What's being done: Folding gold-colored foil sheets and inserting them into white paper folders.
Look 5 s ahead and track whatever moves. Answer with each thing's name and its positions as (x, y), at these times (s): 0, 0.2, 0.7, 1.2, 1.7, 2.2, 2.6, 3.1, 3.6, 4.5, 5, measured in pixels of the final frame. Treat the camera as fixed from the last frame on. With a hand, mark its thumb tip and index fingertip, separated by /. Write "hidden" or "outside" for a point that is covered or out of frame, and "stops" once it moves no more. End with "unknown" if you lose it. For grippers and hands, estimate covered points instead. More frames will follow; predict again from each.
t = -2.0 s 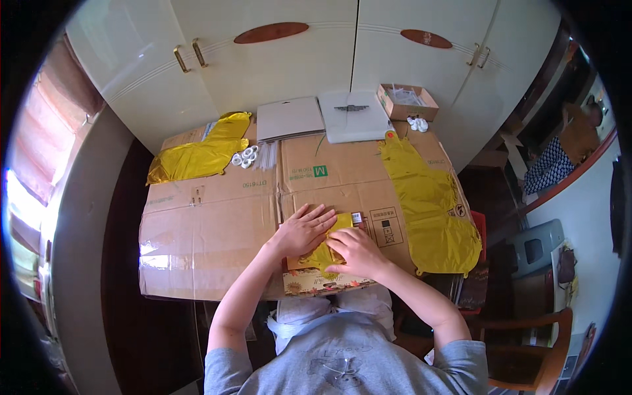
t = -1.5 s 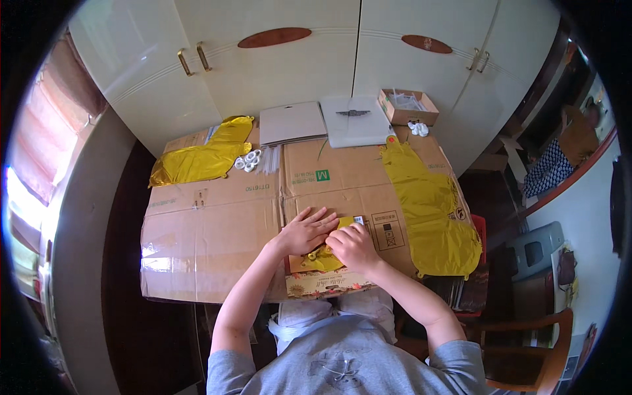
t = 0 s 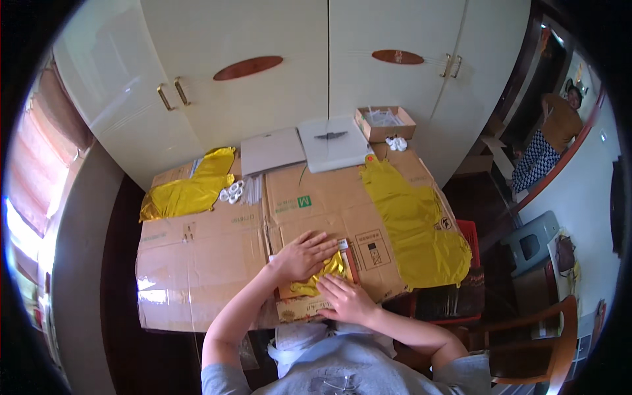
folded gold foil sheet: (320, 274) (317, 274) (317, 271) (319, 272) (318, 270) (315, 268) (313, 267) (307, 267) (311, 273) (321, 275) (334, 310)
printed FALL card with white back: (314, 294) (314, 294) (314, 294) (314, 294) (314, 294) (314, 294) (314, 294) (320, 296) (224, 278) (242, 284) (242, 284)
left hand: (324, 265)/(338, 246) (324, 270)/(341, 257) (325, 278)/(339, 261) (326, 279)/(341, 261) unknown
right hand: (319, 310)/(321, 284) (320, 312)/(318, 287) (331, 274)/(336, 254) (417, 201)/(421, 191) (334, 261)/(338, 249) (337, 273)/(337, 247) (336, 270)/(334, 245) (324, 275)/(311, 259) (329, 276)/(316, 271) (338, 313)/(328, 286) (355, 313)/(345, 309)

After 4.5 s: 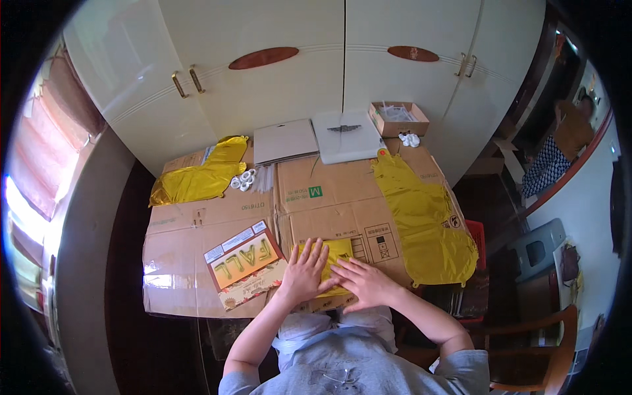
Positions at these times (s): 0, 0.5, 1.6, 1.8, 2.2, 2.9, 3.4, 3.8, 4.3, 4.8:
folded gold foil sheet: (329, 267) (340, 302) (194, 293) (209, 279) (302, 263) (308, 280) (315, 255) (315, 256) (314, 254) (316, 249)
printed FALL card with white back: (247, 265) (247, 265) (265, 280) (285, 234) (328, 251) (312, 274) (315, 255) stops
left hand: (339, 280)/(325, 246) (333, 347)/(340, 296) (192, 310)/(190, 299) (206, 299)/(204, 286) (293, 280)/(288, 269) (279, 280)/(281, 269) (300, 269)/(300, 259) (296, 279)/(291, 262) (287, 273)/(290, 262) (288, 267)/(290, 256)
right hand: (343, 305)/(335, 277) (360, 306)/(351, 302) (306, 295)/(296, 288) (332, 262)/(328, 244) (339, 273)/(337, 266) (332, 286)/(328, 274) (334, 244)/(332, 222) (317, 249)/(307, 226) (317, 251)/(307, 226) (325, 278)/(309, 260)

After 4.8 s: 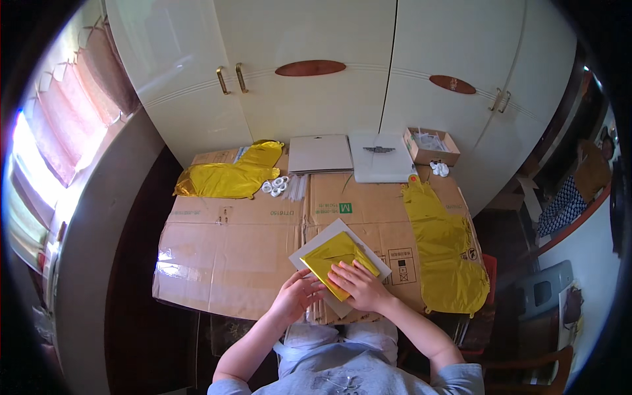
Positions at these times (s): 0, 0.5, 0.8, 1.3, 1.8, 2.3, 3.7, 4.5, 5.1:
folded gold foil sheet: (338, 264) (337, 262) (339, 262) (339, 262) (340, 262) (339, 261) (338, 268) (322, 307) (318, 317)
printed FALL card with white back: (340, 267) (340, 267) (340, 267) (340, 267) (340, 267) (340, 267) (338, 267) (324, 303) (321, 312)
small white ribbon roll: hidden (262, 187) (280, 218) (313, 267) (327, 270) (340, 273) hidden hidden hidden
left hand: (308, 278)/(311, 267) (262, 189)/(260, 186) (274, 219)/(274, 216) (323, 278)/(312, 280) (314, 270)/(313, 264) (333, 294)/(331, 277) (348, 300)/(322, 262) (316, 337)/(321, 333) (308, 339)/(314, 336)
right hand: (342, 293)/(330, 273) (346, 285)/(336, 268) (354, 277)/(345, 263) (358, 271)/(347, 259) (358, 270)/(345, 261) (353, 277)/(343, 263) (340, 267)/(336, 239) (325, 314)/(315, 278) (381, 185)/(381, 174)

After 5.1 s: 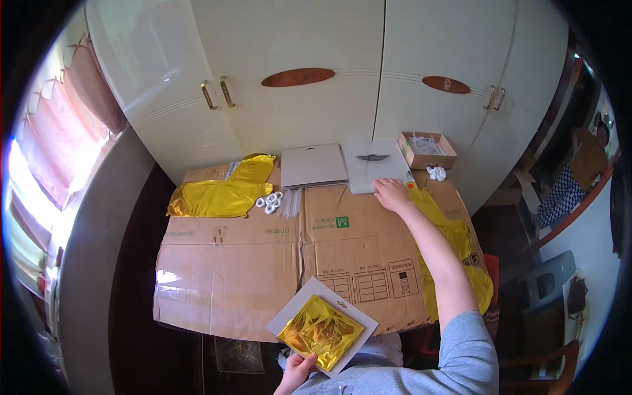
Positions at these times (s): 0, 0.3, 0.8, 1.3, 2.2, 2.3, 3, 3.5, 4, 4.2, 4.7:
folded gold foil sheet: (321, 332) (320, 332) (320, 333) (313, 333) (331, 329) (331, 330) (327, 316) (325, 316) (324, 312) stops
printed FALL card with white back: (323, 327) (322, 327) (322, 328) (315, 328) (333, 325) (333, 325) (327, 313) (324, 312) (322, 309) (320, 309) (315, 309)
clear plastic bag with printed warning: (375, 166) (374, 167) (373, 167) (351, 210) (360, 255) (360, 256) (366, 267) (356, 271) (350, 266) (350, 269) (344, 276)
left hand: (312, 355)/(318, 351) (311, 355)/(316, 352) (313, 356)/(317, 351) (306, 356)/(311, 351) (319, 349)/(325, 345) (319, 351)/(325, 347) (324, 340)/(328, 336) stops
right hand: (376, 194)/(376, 182) (376, 188)/(377, 189) (380, 172)/(385, 171) (352, 219)/(351, 220) (356, 276)/(356, 273) (356, 276)/(357, 273) (352, 287)/(354, 285) (345, 288)/(348, 288) (345, 290)/(345, 288) (342, 294)/(343, 294) (337, 303)/(338, 304)

